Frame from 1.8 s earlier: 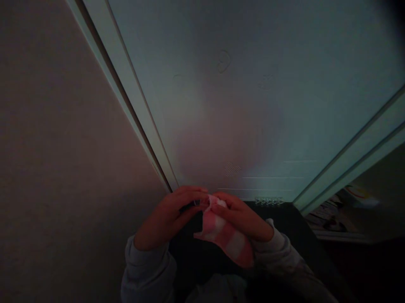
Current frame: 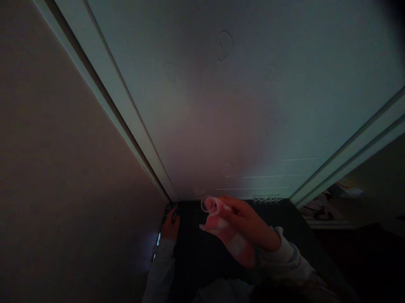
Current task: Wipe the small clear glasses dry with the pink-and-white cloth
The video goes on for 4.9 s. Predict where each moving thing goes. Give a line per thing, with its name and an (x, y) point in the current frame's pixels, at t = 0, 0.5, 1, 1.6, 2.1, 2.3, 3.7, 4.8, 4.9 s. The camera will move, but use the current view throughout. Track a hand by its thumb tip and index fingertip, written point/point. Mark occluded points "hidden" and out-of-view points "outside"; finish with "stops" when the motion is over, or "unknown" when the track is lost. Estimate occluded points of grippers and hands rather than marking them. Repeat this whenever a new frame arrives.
pink-and-white striped cloth: (229, 232) (244, 234) (268, 262) (247, 226) (249, 218) (250, 216) (260, 246) (251, 242) (251, 246)
small clear stemmed glass: (208, 205) (222, 215) (252, 262) (263, 259) (263, 256) (261, 254) (238, 227) (225, 218) (227, 211)
left hand: (179, 217)/(177, 211) (225, 224)/(220, 207) (253, 281)/(259, 258) (279, 278)/(279, 283) (267, 269)/(274, 280) (266, 265)/(273, 272) (236, 237)/(233, 224) (226, 222)/(224, 207) (226, 223)/(217, 199)
right hand: (216, 209)/(208, 207) (236, 219)/(227, 220) (263, 238)/(244, 202) (262, 219)/(255, 237) (258, 215)/(253, 225) (261, 213)/(250, 220) (259, 199)/(236, 206) (235, 222)/(226, 228) (235, 219)/(226, 225)

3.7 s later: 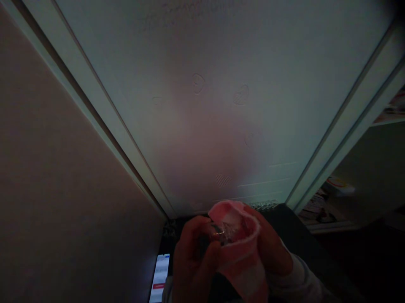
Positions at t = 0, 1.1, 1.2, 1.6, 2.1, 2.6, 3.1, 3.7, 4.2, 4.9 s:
pink-and-white striped cloth: (240, 249) (235, 247) (235, 251) (232, 252) (234, 262) (237, 272) (232, 267) (233, 256) (231, 254) (234, 253)
small clear stemmed glass: (220, 233) (211, 227) (213, 220) (224, 206) (209, 222) (212, 230) (211, 223) stops
left hand: (216, 241)/(214, 230) (211, 231)/(208, 216) (211, 231)/(202, 210) (211, 226)/(208, 213) (214, 231)/(208, 216) (216, 242)/(213, 221) (215, 230)/(209, 216) (215, 229)/(211, 215) (214, 227)/(212, 212) (219, 226)/(215, 211)
right hand: (237, 206)/(221, 214) (219, 230)/(213, 237) (219, 227)/(213, 233) (225, 217)/(214, 228) (218, 232)/(218, 250) (226, 240)/(217, 250) (222, 232)/(213, 248) (223, 218)/(214, 226) (220, 215)/(212, 226) (220, 214)/(223, 225)

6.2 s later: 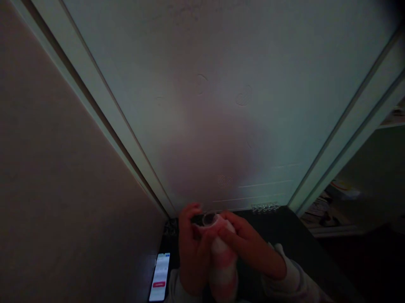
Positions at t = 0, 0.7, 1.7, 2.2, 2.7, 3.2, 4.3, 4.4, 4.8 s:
pink-and-white striped cloth: (221, 257) (219, 227) (224, 239) (207, 226) (220, 243) (209, 226) (223, 275) (224, 269) (224, 260)
small clear stemmed glass: (210, 220) (211, 216) (216, 223) hidden hidden hidden (212, 251) (214, 244) (212, 228)
left hand: (208, 223)/(200, 213) (209, 219)/(213, 209) (210, 223)/(211, 226) (196, 220)/(198, 210) (218, 243)/(215, 221) (212, 229)/(206, 217) (218, 282)/(233, 261) (218, 261)/(229, 244) (218, 234)/(217, 217)
right hand: (214, 228)/(213, 232) (215, 223)/(208, 221) (221, 232)/(222, 231) (213, 232)/(212, 237) (216, 238)/(213, 252) (212, 233)/(201, 228) unknown

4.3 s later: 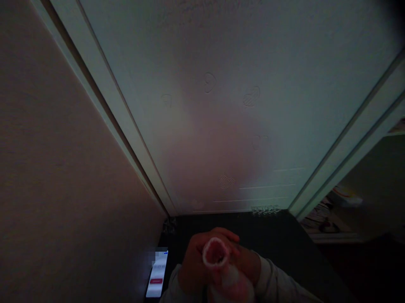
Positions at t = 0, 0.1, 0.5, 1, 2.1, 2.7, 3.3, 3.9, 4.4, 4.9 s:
pink-and-white striped cloth: (227, 276) (226, 270) (226, 261) (227, 261) (223, 255) (220, 251) (228, 260) (224, 233) (221, 240) (229, 235)
small clear stemmed glass: (216, 252) (216, 245) (215, 229) (220, 229) (217, 232) (213, 232) (218, 223) (211, 227) (198, 231) (207, 226)
left hand: (222, 283)/(236, 262) (222, 262)/(232, 246) (221, 235)/(220, 218) (222, 235)/(226, 221) (225, 241)/(225, 226) (221, 238)/(217, 224) (219, 230)/(227, 222) unknown

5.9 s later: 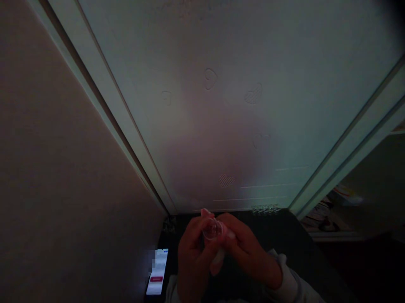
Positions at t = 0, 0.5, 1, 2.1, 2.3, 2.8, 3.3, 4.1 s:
pink-and-white striped cloth: (217, 242) (217, 251) (218, 253) (230, 255) (230, 255) (225, 248) (231, 217) (234, 242)
small clear stemmed glass: (213, 229) (214, 230) (214, 234) (223, 222) (221, 219) (208, 221) (223, 224) (221, 233)
left hand: (219, 233)/(217, 224) (218, 234)/(216, 221) (219, 235)/(222, 227) (224, 234)/(223, 215) (223, 230)/(224, 217) (212, 225)/(212, 223) (223, 231)/(227, 221) (224, 242)/(223, 227)
right hand: (218, 235)/(213, 236) (221, 233)/(208, 234) (222, 226)/(210, 230) (223, 214)/(218, 222) (222, 213)/(218, 220) (220, 215)/(218, 223) (242, 206)/(229, 207) (228, 221)/(231, 228)

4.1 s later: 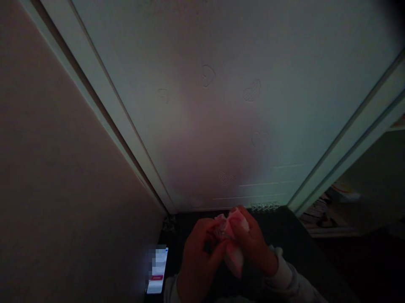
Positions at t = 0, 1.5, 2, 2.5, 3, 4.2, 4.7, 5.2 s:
pink-and-white striped cloth: (234, 241) (240, 248) (241, 251) (242, 250) (225, 216) (228, 225) (230, 232) (233, 238)
small clear stemmed glass: (221, 231) (221, 230) (224, 233) (222, 229) (215, 225) (224, 229) (227, 219) hidden
left hand: (223, 241)/(222, 226) (221, 242)/(215, 227) (221, 244)/(216, 227) (216, 237)/(214, 225) (215, 230)/(208, 221) (218, 239)/(213, 227) (215, 246)/(227, 236) (213, 246)/(218, 233)
right hand: (228, 219)/(230, 226) (234, 218)/(227, 225) (232, 234)/(234, 230) (232, 219)/(231, 220) (237, 214)/(224, 217) (229, 235)/(228, 233) (229, 226)/(226, 227) (233, 229)/(225, 222)

